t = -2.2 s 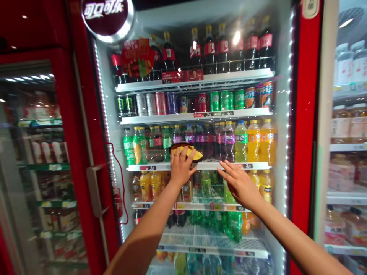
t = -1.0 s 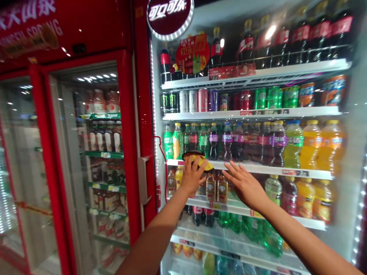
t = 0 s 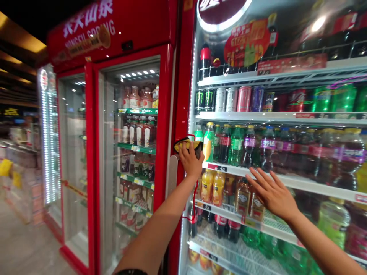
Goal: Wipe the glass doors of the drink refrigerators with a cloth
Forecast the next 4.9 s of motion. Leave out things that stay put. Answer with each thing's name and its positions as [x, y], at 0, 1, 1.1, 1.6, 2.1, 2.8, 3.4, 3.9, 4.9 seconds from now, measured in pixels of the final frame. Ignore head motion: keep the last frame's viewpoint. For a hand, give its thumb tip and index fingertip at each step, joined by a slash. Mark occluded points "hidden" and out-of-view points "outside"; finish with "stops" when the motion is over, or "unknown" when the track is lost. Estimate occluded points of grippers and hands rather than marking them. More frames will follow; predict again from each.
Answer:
yellow and dark gray cloth: [188, 147] [175, 156] [176, 161] [177, 160] [189, 177] [195, 174] [195, 160] [203, 156] [230, 181]
left hand: [200, 150]/[192, 141] [185, 166]/[180, 152] [184, 173]/[179, 159] [185, 168]/[183, 155] [199, 182]/[191, 171] [205, 183]/[202, 170] [208, 165]/[202, 154] [214, 165]/[209, 151] [233, 196]/[244, 185]
right hand: [255, 189]/[247, 177] [253, 192]/[249, 178] [252, 193]/[249, 179] [253, 193]/[248, 179] [253, 192]/[249, 178] [254, 191]/[249, 177] [255, 189]/[248, 175] [254, 187]/[247, 174] [298, 205]/[282, 195]

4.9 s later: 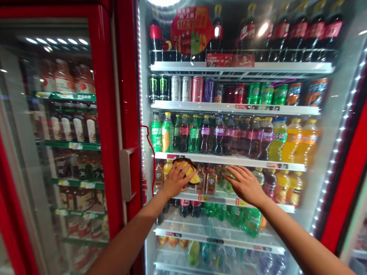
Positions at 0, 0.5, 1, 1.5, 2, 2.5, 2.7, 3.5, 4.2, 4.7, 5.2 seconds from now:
yellow and dark gray cloth: [186, 171] [199, 177] [216, 180] [235, 166] [253, 152] [252, 174] [265, 169] [276, 171] [267, 191] [284, 164] [298, 167]
left hand: [188, 184]/[196, 173] [198, 189]/[211, 181] [215, 191]/[226, 185] [236, 181]/[247, 170] [257, 169]/[264, 145] [242, 184]/[249, 166] [237, 181]/[245, 162] [249, 172]/[263, 159] [246, 162]/[259, 148] [251, 165]/[266, 156] [264, 174]/[282, 166]
right hand: [232, 181]/[223, 175] [243, 183]/[233, 176] [256, 189]/[245, 180] [269, 194]/[254, 184] [288, 183]/[282, 167] [250, 185]/[249, 170] [267, 176]/[262, 163] [271, 181]/[263, 169] [266, 207]/[258, 194] [278, 179]/[275, 166] [292, 179]/[290, 168]

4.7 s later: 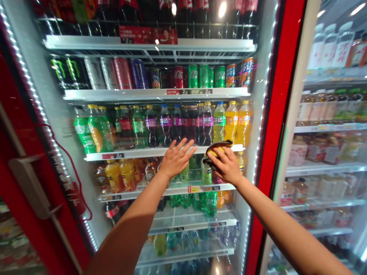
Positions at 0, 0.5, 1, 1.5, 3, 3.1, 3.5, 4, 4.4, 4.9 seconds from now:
yellow and dark gray cloth: [217, 153] [228, 154] [250, 155] [267, 155] [249, 178] [236, 176] [236, 184] [220, 182] [201, 199] [190, 199]
left hand: [187, 159]/[197, 147] [200, 166]/[212, 155] [207, 176]/[218, 166] [208, 175]/[219, 166] [207, 178]/[219, 168] [206, 178]/[219, 168] [192, 187]/[205, 178] [154, 201]/[163, 183] [151, 202]/[161, 182] [151, 203]/[161, 183]
right hand: [213, 168]/[208, 156] [225, 166]/[220, 156] [243, 165]/[245, 151] [260, 164]/[260, 149] [239, 186]/[238, 174] [227, 186]/[226, 175] [232, 194]/[224, 185] [213, 194]/[207, 182] [201, 209]/[191, 205] [190, 210]/[180, 204]

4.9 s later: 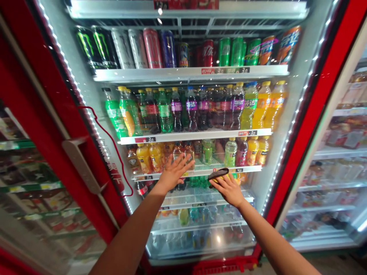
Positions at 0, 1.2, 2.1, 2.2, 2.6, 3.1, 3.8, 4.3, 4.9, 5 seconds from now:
yellow and dark gray cloth: [220, 176] [214, 165] [191, 182] [199, 174] [183, 182] [169, 183] [145, 170] [120, 168] [76, 162] [77, 160]
left hand: [183, 180]/[193, 162] [154, 183]/[164, 165] [155, 184]/[164, 167] [155, 183]/[163, 167] [149, 187]/[158, 171] [133, 191]/[142, 175] [99, 203]/[107, 186] [92, 212]/[99, 191] [78, 222]/[84, 200] [79, 221]/[84, 199]
right hand: [220, 186]/[210, 181] [208, 176]/[202, 166] [190, 193]/[180, 186] [194, 185]/[186, 175] [183, 193]/[172, 186] [169, 194]/[157, 188] [145, 184]/[133, 177] [121, 184]/[108, 177] [82, 180]/[57, 178] [83, 179]/[62, 174]

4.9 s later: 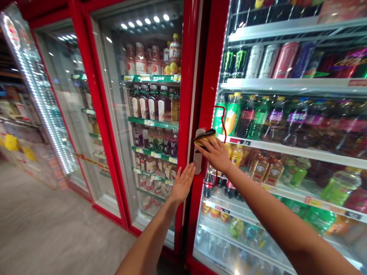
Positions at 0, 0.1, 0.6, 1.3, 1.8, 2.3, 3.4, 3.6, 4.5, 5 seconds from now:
yellow and dark gray cloth: [205, 138] [203, 137] [202, 176] [214, 167] [213, 180] [224, 182] [266, 182] [253, 194] [303, 208] [333, 217]
left hand: [187, 182]/[195, 168] [188, 181]/[195, 167] [187, 185]/[191, 171] [190, 188]/[197, 174] [192, 189]/[198, 174] [198, 188]/[206, 175] [216, 190]/[226, 178] [220, 192]/[231, 180] [240, 195]/[256, 187] [261, 202]/[280, 194]
right hand: [204, 153]/[195, 146] [203, 152]/[194, 144] [205, 186]/[199, 184] [215, 178]/[206, 170] [216, 190]/[206, 186] [224, 193]/[215, 186] [258, 194]/[252, 181] [254, 205]/[245, 193] [288, 212]/[293, 197] [316, 222]/[323, 206]

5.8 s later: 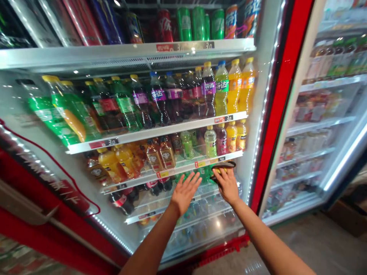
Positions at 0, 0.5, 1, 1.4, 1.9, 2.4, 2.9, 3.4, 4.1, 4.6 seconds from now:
yellow and dark gray cloth: [223, 169] [243, 163] [254, 166] [252, 159] [259, 167] [258, 179] [253, 185] [241, 182] [238, 180] [223, 182]
left hand: [190, 191]/[202, 180] [191, 191]/[202, 176] [192, 190]/[201, 175] [190, 189]/[201, 175] [197, 191]/[205, 175] [195, 192]/[205, 175] [194, 189]/[205, 168] [194, 194]/[206, 173] [181, 218]/[183, 204] [180, 218]/[183, 203]
right hand: [220, 182]/[212, 170] [236, 172]/[237, 158] [246, 170]/[252, 159] [245, 168]/[248, 155] [252, 167]/[261, 160] [254, 175]/[261, 168] [245, 187]/[249, 180] [235, 187]/[235, 179] [228, 183]/[232, 174] [213, 186]/[213, 178]

